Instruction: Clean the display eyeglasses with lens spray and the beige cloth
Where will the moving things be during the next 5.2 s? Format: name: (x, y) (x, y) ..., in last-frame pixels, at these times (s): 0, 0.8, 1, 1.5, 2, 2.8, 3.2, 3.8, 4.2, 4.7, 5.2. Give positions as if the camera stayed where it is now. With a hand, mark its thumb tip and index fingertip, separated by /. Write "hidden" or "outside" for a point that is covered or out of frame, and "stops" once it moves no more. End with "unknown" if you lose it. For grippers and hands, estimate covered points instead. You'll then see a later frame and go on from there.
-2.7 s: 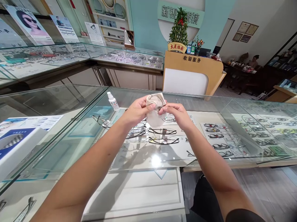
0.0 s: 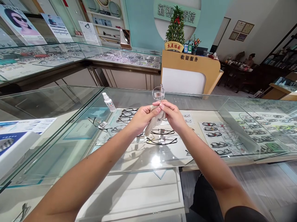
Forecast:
beige cleaning cloth: (154, 120) (152, 116) (152, 118) (153, 110) (156, 113) (153, 109) (153, 116) (153, 106) (161, 113) (141, 94) (133, 104)
silver thin-rimmed eyeglasses: (159, 100) (160, 100) (159, 99) (160, 99) (161, 98) (161, 99) (163, 98) (164, 99) (169, 99) (178, 96) (169, 97)
left hand: (163, 110)/(162, 115) (164, 109)/(162, 107) (160, 105)/(162, 106) (164, 111)/(158, 112) (165, 111)/(162, 112) (165, 111)/(160, 111) (156, 100)/(156, 110) (152, 97)/(154, 102) (162, 105)/(167, 112) (137, 89)/(137, 90) (144, 99)/(140, 84)
right hand: (159, 104)/(153, 107) (159, 103)/(154, 106) (158, 104)/(153, 106) (160, 103)/(160, 107) (162, 102)/(159, 104) (160, 103)/(160, 107) (162, 102)/(162, 105) (159, 105)/(160, 109) (167, 102)/(165, 105) (171, 97)/(172, 102) (168, 103)/(171, 107)

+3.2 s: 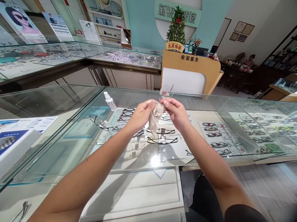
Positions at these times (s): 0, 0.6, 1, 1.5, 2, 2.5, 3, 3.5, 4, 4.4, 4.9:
beige cleaning cloth: (155, 115) (155, 105) (163, 112) (142, 94) (135, 103) stops
silver thin-rimmed eyeglasses: (165, 98) (165, 99) (171, 98) (179, 95) (171, 97) (165, 113) (163, 108) (154, 96) stops
left hand: (157, 100)/(157, 110) (153, 97)/(155, 102) (164, 105)/(168, 112) (138, 89)/(138, 90) (146, 99)/(141, 84) (167, 120)/(162, 94) (162, 112)/(152, 92) (153, 99)/(140, 89) stops
right hand: (164, 101)/(164, 104) (160, 104)/(161, 108) (168, 101)/(167, 105) (173, 97)/(173, 102) (169, 103)/(172, 106) (170, 112)/(172, 116) (177, 105)/(165, 111) (169, 105)/(166, 95) (164, 105)/(172, 94) (164, 105)/(174, 96) (162, 104)/(175, 97)

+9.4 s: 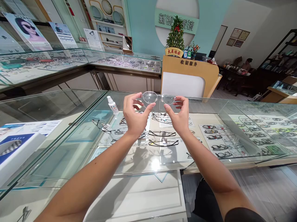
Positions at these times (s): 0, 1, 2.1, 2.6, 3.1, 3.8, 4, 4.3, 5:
silver thin-rimmed eyeglasses: (159, 97) (160, 98) (160, 98) (161, 98) (163, 105) (163, 109) (163, 106) (160, 107) (165, 119)
left hand: (154, 103)/(142, 95) (154, 104)/(144, 95) (155, 105)/(143, 96) (155, 105)/(144, 95) (161, 110)/(154, 98) (162, 112)/(158, 99) (158, 108)/(157, 105) (163, 111)/(163, 114) (163, 120)/(162, 123)
right hand: (165, 105)/(175, 99) (167, 105)/(177, 96) (166, 105)/(176, 97) (172, 103)/(175, 98) (173, 101)/(170, 103) (168, 110)/(168, 112) (167, 108)/(167, 110) (163, 110)/(162, 112) (173, 106)/(184, 111)

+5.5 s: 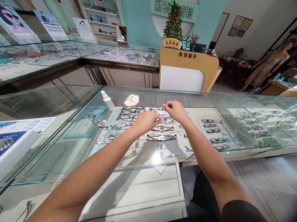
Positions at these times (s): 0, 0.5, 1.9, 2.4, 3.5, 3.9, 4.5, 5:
black round-rimmed eyeglasses: hidden (160, 115) (154, 103) (158, 104) (161, 102) (159, 103) (169, 91) (171, 90)
left hand: (162, 121)/(161, 123) (161, 121)/(161, 123) (158, 104)/(152, 107) (159, 106)/(150, 110) (157, 107)/(160, 106) (158, 106)/(157, 105) (157, 109)/(156, 110) (156, 109)/(157, 106)
right hand: (163, 105)/(168, 113) (157, 111)/(165, 120) (160, 102)/(157, 106) (158, 105)/(160, 107) (163, 101)/(165, 104) (161, 101)/(162, 103) (173, 92)/(174, 96) (174, 91)/(175, 94)

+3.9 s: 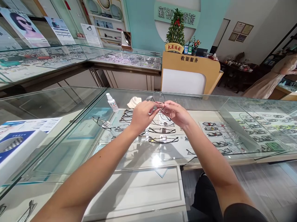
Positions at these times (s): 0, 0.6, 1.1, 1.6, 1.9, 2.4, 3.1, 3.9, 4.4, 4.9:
black round-rimmed eyeglasses: (162, 106) (173, 95) (176, 94) (176, 94) (176, 94) (176, 94) (162, 105) (164, 103) (167, 101) (169, 100)
small white lens spray bottle: (112, 103) (112, 103) (112, 103) (110, 99) (110, 100) (124, 93) (147, 105) (151, 107) (151, 108) (115, 92)
left hand: (161, 108)/(160, 108) (160, 111)/(158, 112) (159, 111)/(159, 109) (120, 102)/(106, 95) (118, 105)/(109, 101) (124, 86)/(125, 91) (148, 96)/(151, 106) (154, 100)/(154, 109) (155, 101)/(153, 110) (122, 96)/(119, 93)
right hand: (164, 104)/(165, 106) (176, 95)/(176, 99) (178, 94)/(178, 97) (178, 94)/(178, 97) (178, 94)/(177, 97) (178, 94)/(178, 97) (161, 105)/(163, 108) (162, 104)/(164, 107) (165, 101)/(167, 105) (168, 100)/(170, 103)

